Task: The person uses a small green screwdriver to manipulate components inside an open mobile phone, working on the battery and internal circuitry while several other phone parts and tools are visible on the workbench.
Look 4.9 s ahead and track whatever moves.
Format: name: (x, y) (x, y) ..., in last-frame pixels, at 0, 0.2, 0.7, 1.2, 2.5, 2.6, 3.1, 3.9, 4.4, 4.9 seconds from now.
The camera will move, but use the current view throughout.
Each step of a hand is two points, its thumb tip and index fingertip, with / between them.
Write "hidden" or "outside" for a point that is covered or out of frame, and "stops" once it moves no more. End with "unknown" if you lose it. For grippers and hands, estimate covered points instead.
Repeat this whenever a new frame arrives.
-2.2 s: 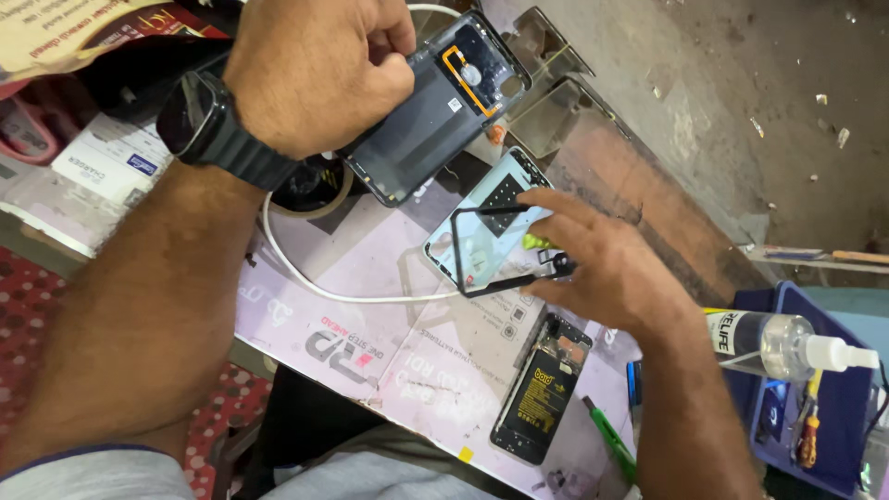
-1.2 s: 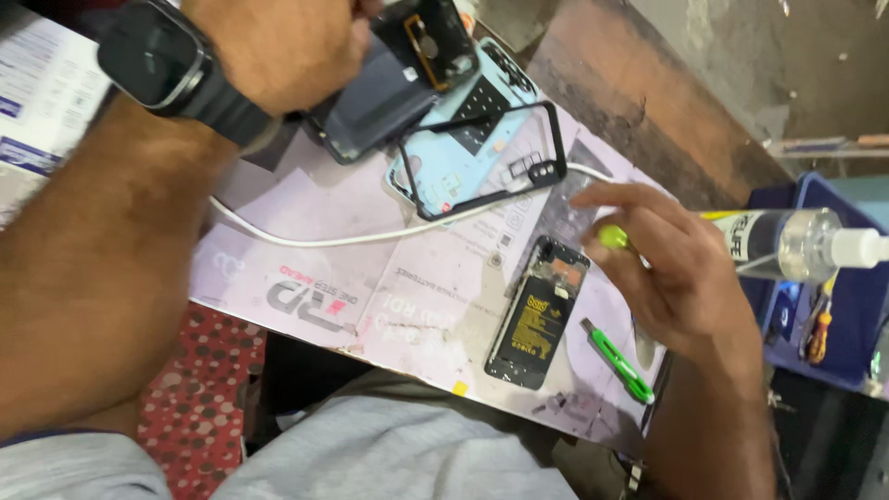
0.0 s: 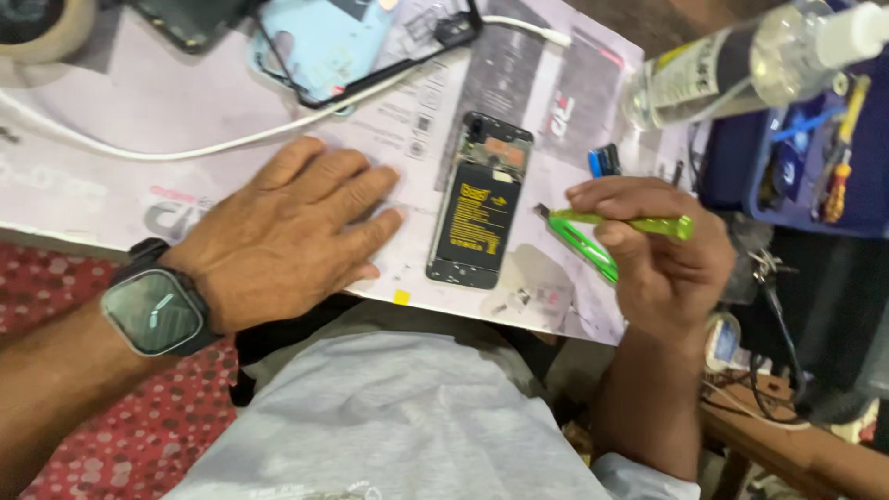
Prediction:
small green screwdriver: (622, 221) (692, 236) (589, 237) (671, 200) (610, 255) (606, 246) (592, 250) (638, 206) (662, 219) (686, 222)
left hand: (369, 284)/(398, 210) (397, 298)/(418, 201) (510, 144)/(480, 133) (510, 25)/(488, 29) (446, 188)/(447, 144) (439, 194)/(454, 145) (440, 211)/(461, 146) (432, 205)/(458, 150) (435, 206)/(463, 142) (431, 208)/(447, 145)
right hand: (614, 224)/(614, 213) (676, 238)/(653, 224) (575, 242)/(585, 224) (642, 199)/(643, 183) (617, 250)/(690, 203) (611, 244)/(678, 201) (589, 245)/(677, 214) (644, 204)/(740, 181) (682, 217)/(781, 198) (704, 224)/(785, 210)

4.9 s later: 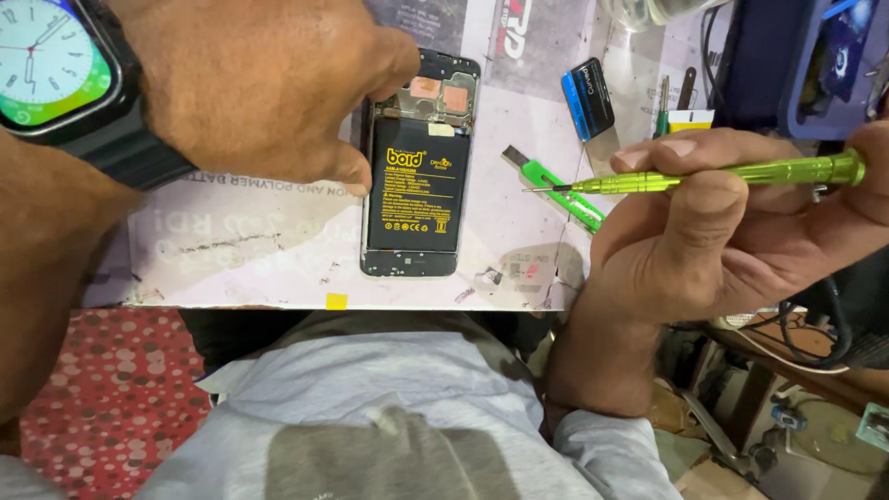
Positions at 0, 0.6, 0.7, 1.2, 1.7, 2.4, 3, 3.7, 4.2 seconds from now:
small green screwdriver: (694, 179) (688, 193) (676, 194) (632, 191) (577, 236) (474, 271) (475, 272) (435, 293) (432, 298)
right hand: (720, 184)/(852, 153) (721, 195)/(854, 159) (699, 194)/(839, 156) (655, 189)/(789, 154) (580, 225)/(713, 211) (483, 265)/(559, 244) (489, 262)/(561, 236) (439, 286)/(495, 269) (433, 290)/(485, 281)

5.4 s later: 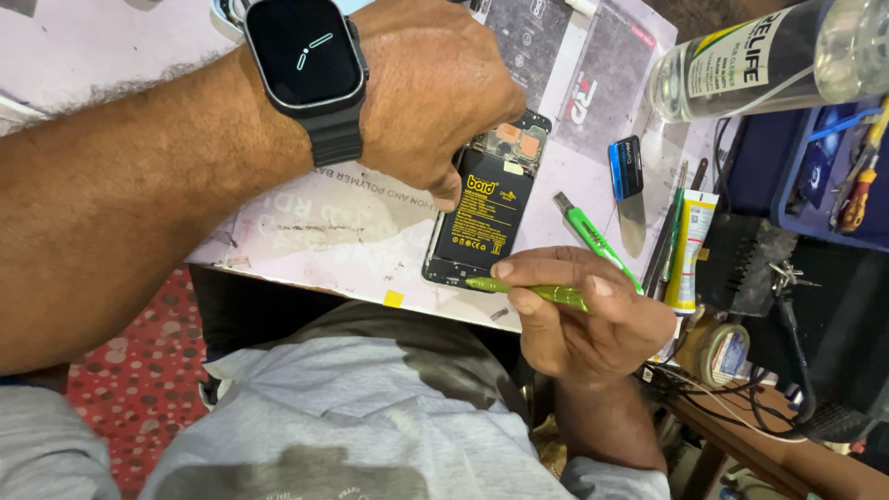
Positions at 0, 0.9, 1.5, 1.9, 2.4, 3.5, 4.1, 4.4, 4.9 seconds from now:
small green screwdriver: (525, 290) (509, 286) (501, 282) (499, 290) (496, 295) (629, 267) (621, 214) (648, 229) (586, 255)
left hand: (444, 199)/(460, 119) (443, 198)/(464, 122) (443, 196)/(465, 121) (445, 195)/(468, 125) (445, 193)/(479, 117) (459, 196)/(475, 125) (457, 183)/(468, 133) (450, 187)/(462, 133) (456, 197)/(488, 103)
right hand: (523, 283)/(608, 273) (496, 282)/(574, 261) (509, 279)/(542, 259) (491, 294)/(524, 283) (480, 300)/(529, 293) (628, 267)/(725, 258) (628, 223)/(693, 225) (673, 234)/(733, 240) (597, 260)/(678, 244)

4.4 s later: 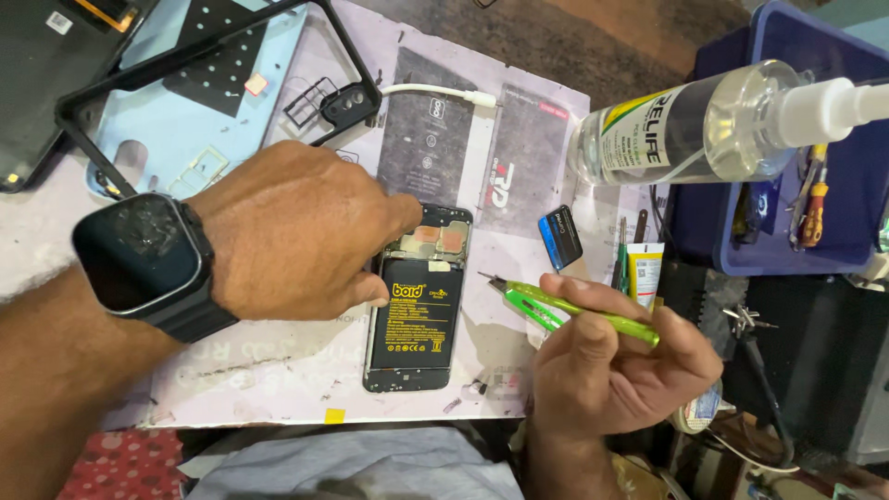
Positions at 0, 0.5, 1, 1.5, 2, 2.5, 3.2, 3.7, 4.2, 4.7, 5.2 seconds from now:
small green screwdriver: (576, 310) (516, 349) (479, 392) (479, 393) (439, 433) (427, 419) (422, 427) (417, 416) (429, 428) (427, 442) (416, 434)
left hand: (371, 292)/(379, 232) (385, 294)/(401, 197) (384, 286)/(403, 198) (381, 289)/(409, 191) (377, 292)/(404, 191) (376, 296)/(408, 198) (375, 289)/(414, 184) (377, 290)/(407, 194) (376, 291)/(404, 194) stops
right hand: (600, 315)/(660, 317) (529, 350)/(599, 335) (467, 386)/(544, 390) (468, 386)/(544, 391) (434, 451)/(470, 440) (463, 431)/(466, 433) (447, 455)/(452, 449) (455, 437)/(457, 438) (445, 448)/(451, 446) (440, 459)/(454, 451) (431, 469)/(439, 463)

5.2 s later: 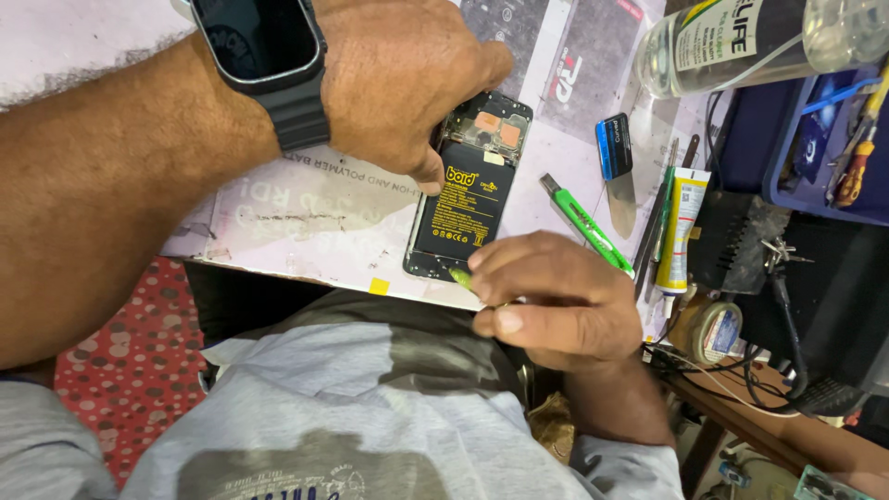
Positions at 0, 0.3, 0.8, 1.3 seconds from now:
left hand: (430, 178)/(467, 82) (431, 177)/(465, 83) (452, 285)/(480, 216) (479, 178)/(526, 95)
right hand: (483, 323)/(499, 305) (506, 298)/(518, 287) (493, 364)/(494, 353) (554, 280)/(546, 274)

